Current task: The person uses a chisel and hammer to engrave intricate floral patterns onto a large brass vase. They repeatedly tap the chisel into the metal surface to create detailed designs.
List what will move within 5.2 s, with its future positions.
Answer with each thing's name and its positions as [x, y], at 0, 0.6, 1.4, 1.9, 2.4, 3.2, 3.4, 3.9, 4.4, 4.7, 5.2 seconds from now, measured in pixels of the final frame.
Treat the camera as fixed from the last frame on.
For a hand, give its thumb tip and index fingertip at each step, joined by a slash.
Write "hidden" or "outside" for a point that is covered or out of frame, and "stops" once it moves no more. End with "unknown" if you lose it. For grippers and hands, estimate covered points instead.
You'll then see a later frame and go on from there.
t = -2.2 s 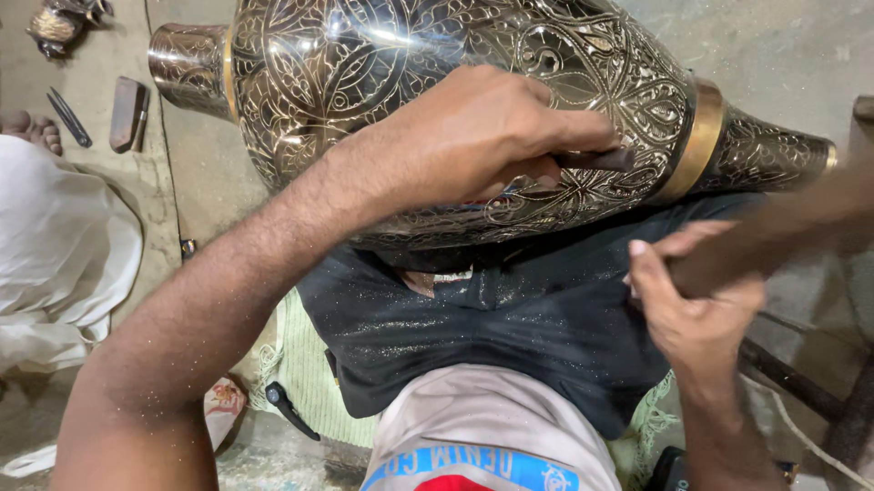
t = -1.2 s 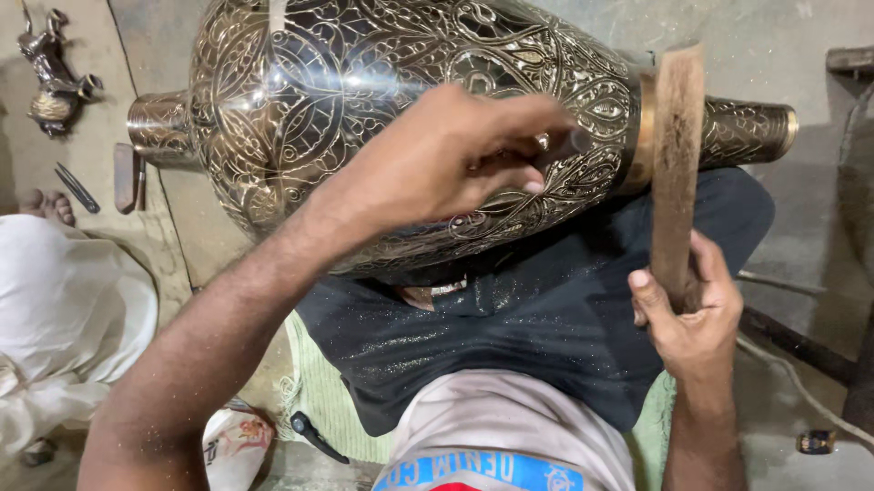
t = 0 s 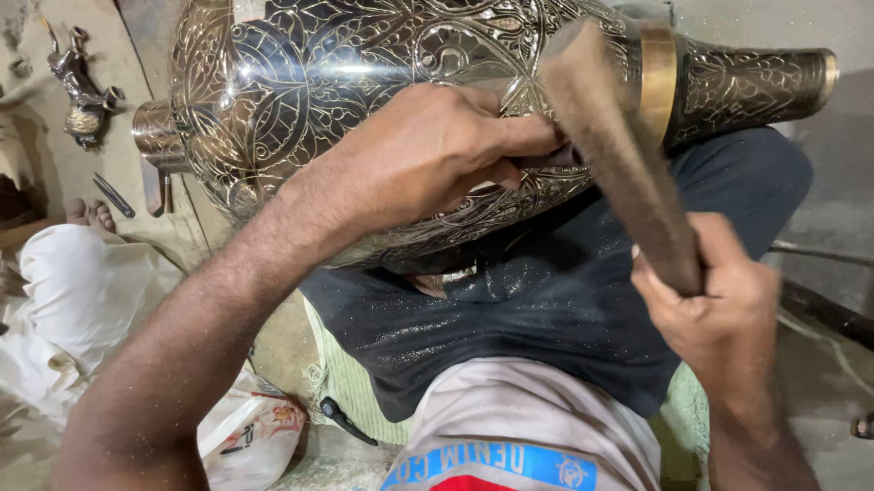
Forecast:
steel engraving chisel: [544, 160] [545, 165] [542, 156] [543, 152] [539, 157] [523, 156] [533, 160] [538, 152] [521, 163] [515, 159] [530, 159]
flat wooden mallet stick: [625, 161] [774, 160] [749, 161] [772, 202] [760, 182] [608, 158] [661, 177] [682, 177] [601, 162] [606, 149] [638, 148]
left hand: [522, 173]/[558, 145] [509, 176]/[541, 150] [518, 170]/[552, 134] [517, 168]/[554, 140] [513, 161]/[545, 136] [501, 158]/[542, 132] [501, 162]/[538, 139] [511, 169]/[543, 135] [503, 168]/[535, 143] [506, 170]/[545, 130] [499, 159]/[536, 141]
right hand: [635, 251]/[662, 239] [635, 241]/[661, 245] [633, 248]/[652, 251] [639, 240]/[661, 244] [622, 240]/[651, 239] [618, 249]/[641, 239] [616, 247]/[641, 244] [619, 240]/[648, 239] [608, 249]/[630, 256] [616, 240]/[643, 238] [600, 242]/[628, 238]

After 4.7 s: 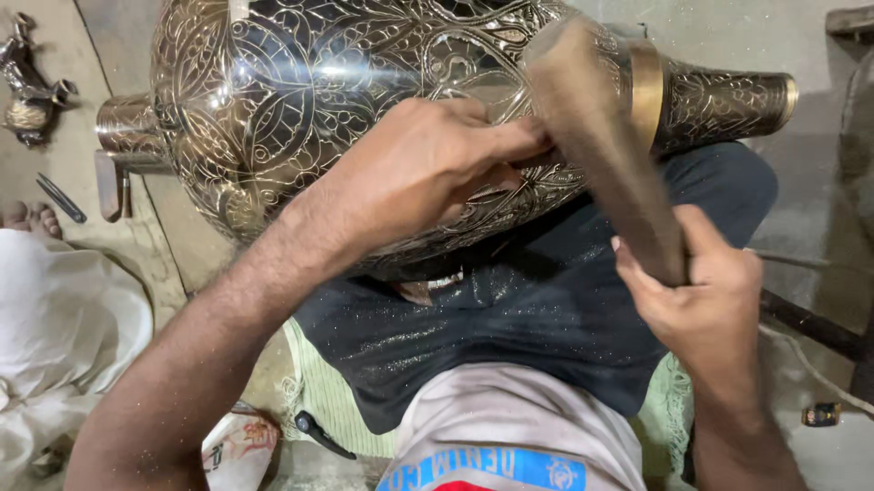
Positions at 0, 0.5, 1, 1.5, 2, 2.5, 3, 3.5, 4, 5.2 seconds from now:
steel engraving chisel: [533, 160] [545, 160] [540, 164] [545, 155] [547, 152] [541, 151] [534, 140] [592, 139] [574, 217] [559, 222]
flat wooden mallet stick: [612, 153] [643, 153] [707, 183] [772, 192] [781, 218] [711, 193] [697, 183] [650, 162] [600, 202] [660, 257]
left hand: [522, 171]/[563, 133] [515, 160]/[552, 143] [514, 167]/[547, 141] [518, 168]/[546, 138] [513, 156]/[555, 136] [517, 177]/[538, 144] [515, 164]/[532, 130] [563, 158]/[604, 130] [559, 190]/[600, 198] [555, 187]/[580, 199]
right hand: [619, 240]/[646, 239] [604, 243]/[632, 239] [611, 245]/[635, 241] [627, 240]/[650, 248] [623, 242]/[653, 241] [620, 245]/[659, 240] [630, 229]/[660, 232] [593, 260]/[612, 245] [562, 269]/[573, 271] [549, 258]/[570, 272]

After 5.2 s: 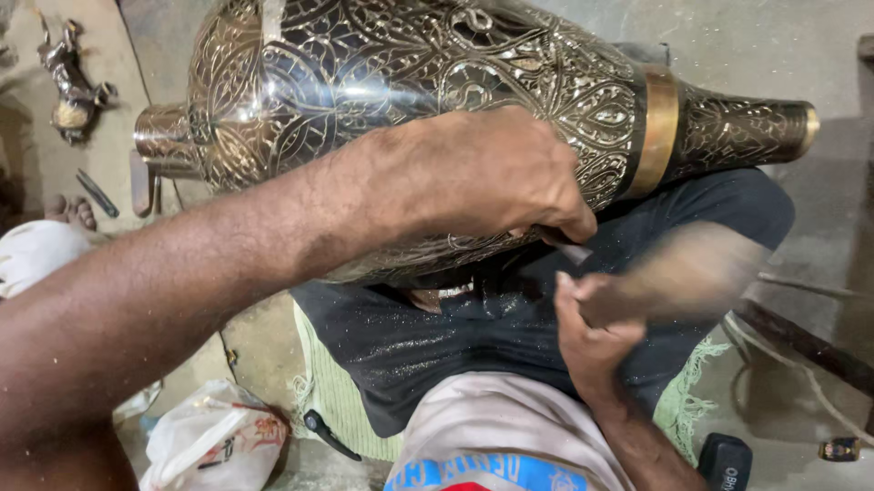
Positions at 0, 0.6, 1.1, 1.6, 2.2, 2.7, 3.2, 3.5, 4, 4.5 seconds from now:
steel engraving chisel: [563, 245] [85, 51] [327, 129] [426, 80] [430, 90] [440, 98] [457, 100] [453, 99] [455, 101] [466, 98]
flat wooden mallet stick: [662, 284] [559, 311] [621, 289] [652, 107] outside outside [569, 70] outside outside [498, 6]
left hand: [560, 212]/[585, 225] [185, 85]/[136, 53] [356, 155]/[325, 108] [439, 101]/[422, 35] [438, 112]/[417, 55] [451, 115]/[436, 76] [458, 120]/[444, 66] [455, 114]/[445, 66] [454, 130]/[450, 82] [460, 127]/[465, 103]
right hand: [553, 278]/[573, 293] [569, 355]/[583, 337] [613, 348]/[628, 330] [725, 168]/[737, 117] [699, 23]/[690, 2] [714, 33]/[687, 3] [691, 97]/[705, 65] [673, 40]/[670, 4] [675, 45]/outside [672, 49]/outside

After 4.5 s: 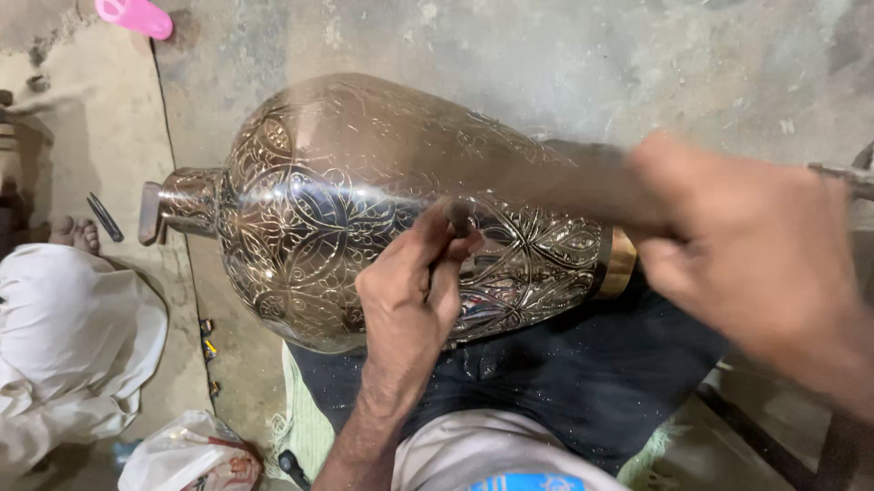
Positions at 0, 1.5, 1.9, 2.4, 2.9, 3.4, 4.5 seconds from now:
large engraved brass vase: [403, 218] [403, 218] [403, 218] [403, 218] [403, 218] [403, 218] [386, 241]
steel engraving chisel: [457, 221] [449, 245] [464, 233] [464, 225] [404, 219] [159, 302] hidden
flat wooden mallet stick: [492, 157] [495, 200] [523, 181] [596, 145] [584, 186] [556, 415] [570, 436]
left hand: [450, 244]/[456, 227] [451, 246]/[466, 215] [458, 243]/[463, 223] [467, 244]/[461, 201] [423, 231]/[419, 202] [125, 275]/[150, 273] [127, 207]/[180, 172]
right hand: [636, 219]/[635, 180] [638, 213]/[631, 196] [655, 205]/[655, 199] [679, 201]/[686, 192] [703, 250]/[698, 222] [599, 476]/[599, 423] [795, 213]/[769, 206]

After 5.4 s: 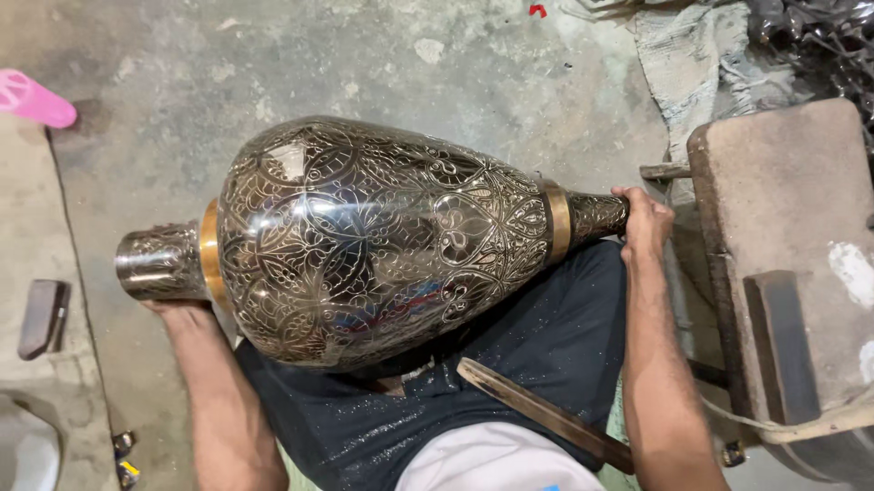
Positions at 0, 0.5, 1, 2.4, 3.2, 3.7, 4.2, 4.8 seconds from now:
large engraved brass vase: [380, 243] [389, 263] stops
steel engraving chisel: hidden [71, 330] [173, 314] [416, 259] hidden hidden [405, 257] hidden
flat wooden mallet stick: [546, 415] [546, 415] [515, 344] [529, 215] [481, 243] [477, 237] [527, 216] [438, 247]
left hand: [122, 256]/[139, 232] [75, 321]/[53, 306] [201, 315]/[154, 290] [424, 265]/[412, 241] [422, 268]/[411, 257] [415, 265]/[409, 263] [413, 266]/[409, 256] [412, 273]/[408, 263]
right hand: [626, 191]/[617, 189] [583, 384]/[582, 365] [517, 406]/[522, 375] [586, 264]/[582, 241] [561, 268]/[558, 252] [563, 269]/[558, 246] [555, 273]/[544, 252] [555, 282]/[536, 255]

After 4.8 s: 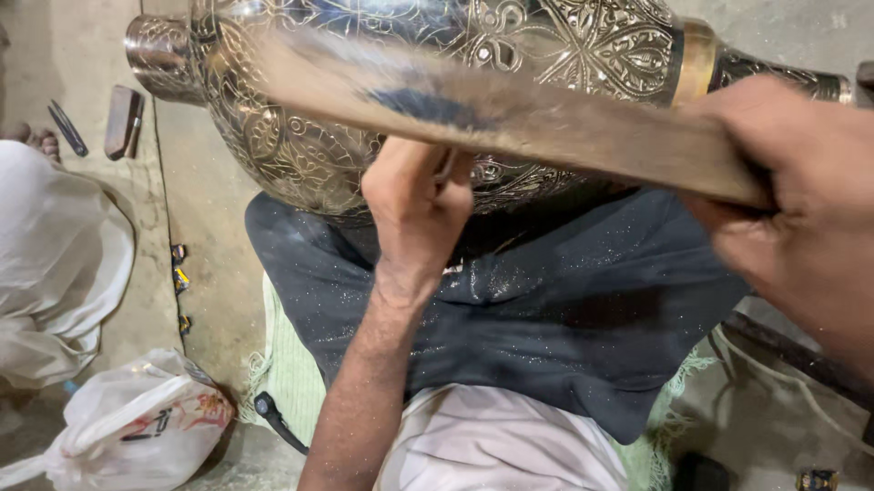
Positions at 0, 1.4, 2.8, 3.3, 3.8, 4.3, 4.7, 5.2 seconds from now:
flat wooden mallet stick: [519, 116] [507, 119] [415, 71] [424, 59] [416, 96] [476, 103] [391, 117] [493, 67]
left hand: [468, 132]/[464, 112] [468, 129]/[453, 116] [460, 132]/[440, 123] [458, 131]/[434, 114] [446, 140]/[434, 137] [454, 136]/[429, 120] [445, 150]/[435, 144] [472, 136]/[441, 117]
right hand: [704, 186]/[686, 131] [672, 177]/[674, 139] [649, 173]/[656, 114] [643, 154]/[674, 99] [655, 159]/[677, 114] [659, 163]/[679, 111] [657, 171]/[684, 127] [714, 178]/[694, 121]

